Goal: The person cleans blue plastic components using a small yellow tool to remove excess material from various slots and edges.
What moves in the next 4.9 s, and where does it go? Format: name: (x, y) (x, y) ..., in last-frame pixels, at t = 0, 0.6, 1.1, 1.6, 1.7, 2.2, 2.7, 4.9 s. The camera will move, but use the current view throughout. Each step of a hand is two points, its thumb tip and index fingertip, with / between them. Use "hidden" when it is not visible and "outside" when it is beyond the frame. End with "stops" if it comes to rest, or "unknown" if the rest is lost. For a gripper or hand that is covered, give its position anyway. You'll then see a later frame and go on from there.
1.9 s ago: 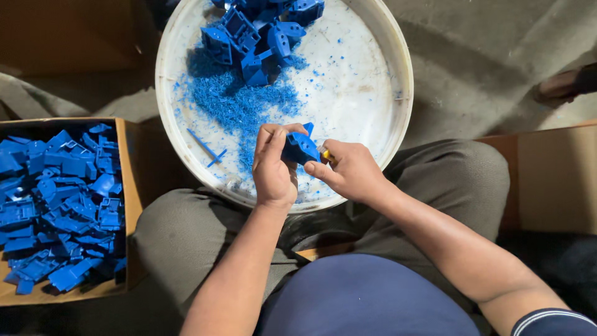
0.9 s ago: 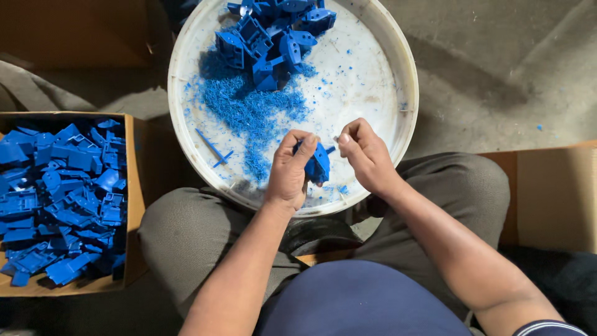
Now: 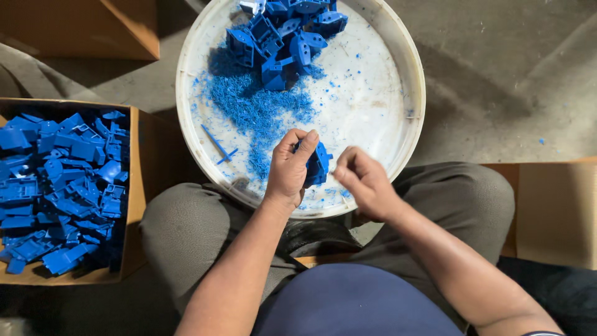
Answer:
small yellow utility knife: (349, 151) (349, 157) (347, 158) (345, 159) (347, 158) (344, 176) (340, 163) hidden
left hand: (313, 135)/(313, 145) (328, 146)/(325, 156) (318, 140)/(314, 146) (307, 132)/(306, 141) (311, 134)/(309, 142) (308, 132)/(307, 141) (306, 130)/(307, 141) unknown
right hand: (336, 171)/(341, 172) (338, 159)/(354, 152) (335, 165)/(337, 168) (324, 179)/(332, 149) (324, 178)/(329, 145) (328, 188)/(325, 155) (316, 182)/(333, 161) unknown

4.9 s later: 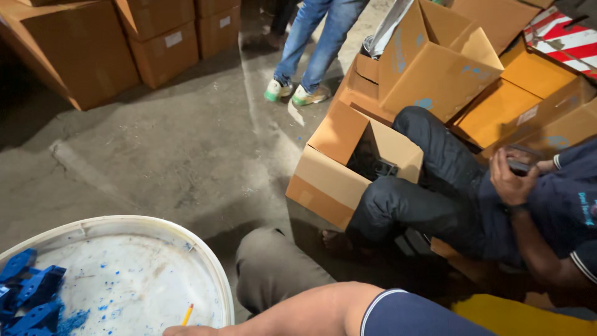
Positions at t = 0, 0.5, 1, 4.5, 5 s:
small yellow utility knife: hidden (184, 317) outside hidden outside

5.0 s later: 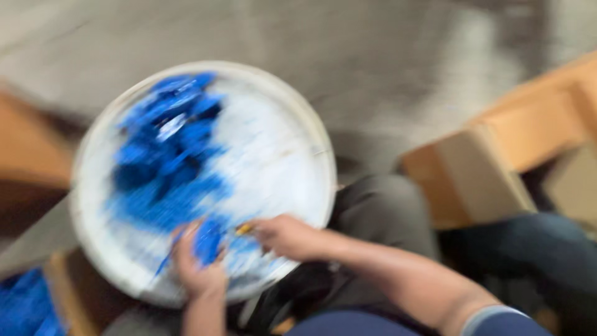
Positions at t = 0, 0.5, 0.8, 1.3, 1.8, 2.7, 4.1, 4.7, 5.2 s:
blue plastic housing: (207, 242) (226, 233) (233, 234) (229, 233) (231, 231) (241, 218) (233, 215) (238, 216) (240, 218)
small yellow utility knife: (245, 229) (250, 237) (249, 242) (253, 240) (247, 242) (260, 230) (257, 217) (256, 226) (257, 225)
left hand: (194, 228)/(196, 220) (215, 222)/(213, 226) (222, 224)/(220, 227) (218, 226)/(215, 229) (218, 222)/(217, 230) (228, 210)/(222, 210) (221, 200)/(220, 198) (228, 205)/(225, 212) (228, 206)/(227, 211)
right hand: (261, 239)/(246, 230) (255, 245)/(247, 234) (254, 248)/(249, 243) (262, 248)/(252, 237) (258, 251)/(249, 239) (271, 242)/(265, 226) (266, 227)/(253, 210) (265, 237)/(255, 222) (267, 236)/(255, 222)

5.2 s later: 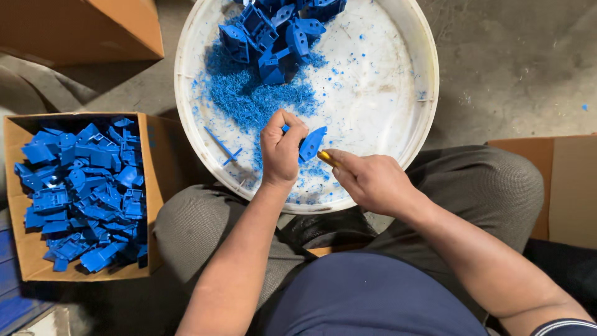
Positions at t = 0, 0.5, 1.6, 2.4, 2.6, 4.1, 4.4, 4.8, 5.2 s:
blue plastic housing: (310, 144) (310, 142) hidden hidden hidden (296, 144) (295, 143) (298, 147) (292, 142)
small yellow utility knife: (327, 158) (323, 155) hidden (323, 106) hidden (314, 147) (312, 151) (316, 149) (320, 142)
right hand: (336, 173)/(325, 154) (333, 171)/(324, 151) (340, 148)/(331, 135) (330, 125)/(319, 110) (292, 147)/(280, 127) (327, 157)/(321, 144) (323, 162)/(322, 149) (327, 159)/(324, 145) (332, 151)/(324, 144)

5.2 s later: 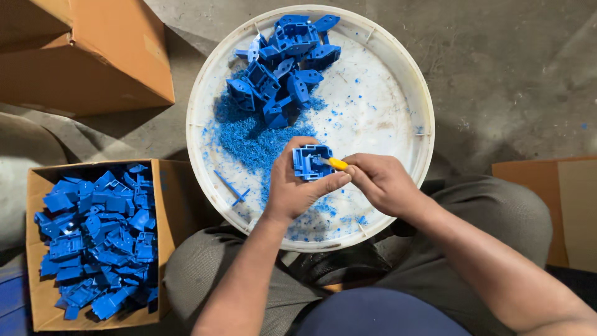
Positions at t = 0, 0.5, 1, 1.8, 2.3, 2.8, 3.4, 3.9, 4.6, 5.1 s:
blue plastic housing: (312, 162) (317, 168) (316, 169) (318, 173) (319, 173) (318, 172) (320, 168) (324, 175) (316, 165) (318, 169)
left hand: (346, 178)/(322, 150) (346, 188)/(328, 158) (342, 187)/(326, 158) (334, 185)/(324, 155) (335, 186)/(324, 157) (347, 183)/(324, 158) (351, 178)/(324, 154) (353, 178)/(326, 155) (346, 174)/(325, 154) (348, 184)/(327, 157)
right hand: (348, 170)/(340, 165) (346, 178)/(345, 171) (346, 176)/(344, 169) (347, 173)/(352, 176) (347, 175)/(352, 177) (346, 176)/(338, 159) (347, 168)/(346, 174) (346, 176)/(344, 174) (345, 174)/(341, 164) (349, 177)/(342, 164)

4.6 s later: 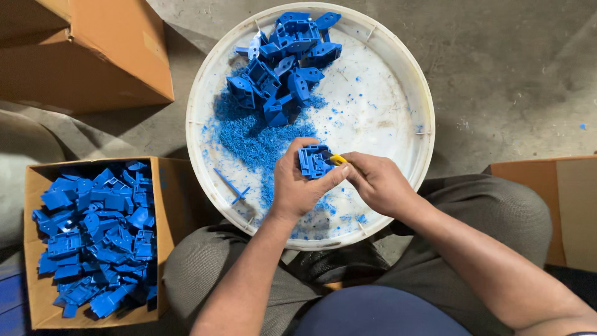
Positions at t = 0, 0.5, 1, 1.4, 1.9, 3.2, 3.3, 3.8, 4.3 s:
blue plastic housing: (315, 161) (317, 165) (316, 165) (316, 165) (316, 164) (317, 174) stops
small yellow utility knife: (339, 160) (338, 165) (338, 166) (337, 165) (337, 165) (335, 178) stops
left hand: (346, 170)/(324, 149) (347, 180)/(326, 153) (346, 180)/(326, 154) (343, 179)/(326, 153) (343, 179)/(325, 153) (335, 190)/(330, 161) (334, 191)/(329, 161) (332, 194)/(329, 164) (337, 195)/(331, 162)
right hand: (344, 170)/(339, 160) (348, 173)/(341, 160) (346, 172)/(341, 158) (346, 171)/(341, 160) (344, 172)/(340, 161) (341, 182)/(338, 177) (342, 177)/(339, 170) (343, 187)/(340, 171) (341, 185)/(340, 169)

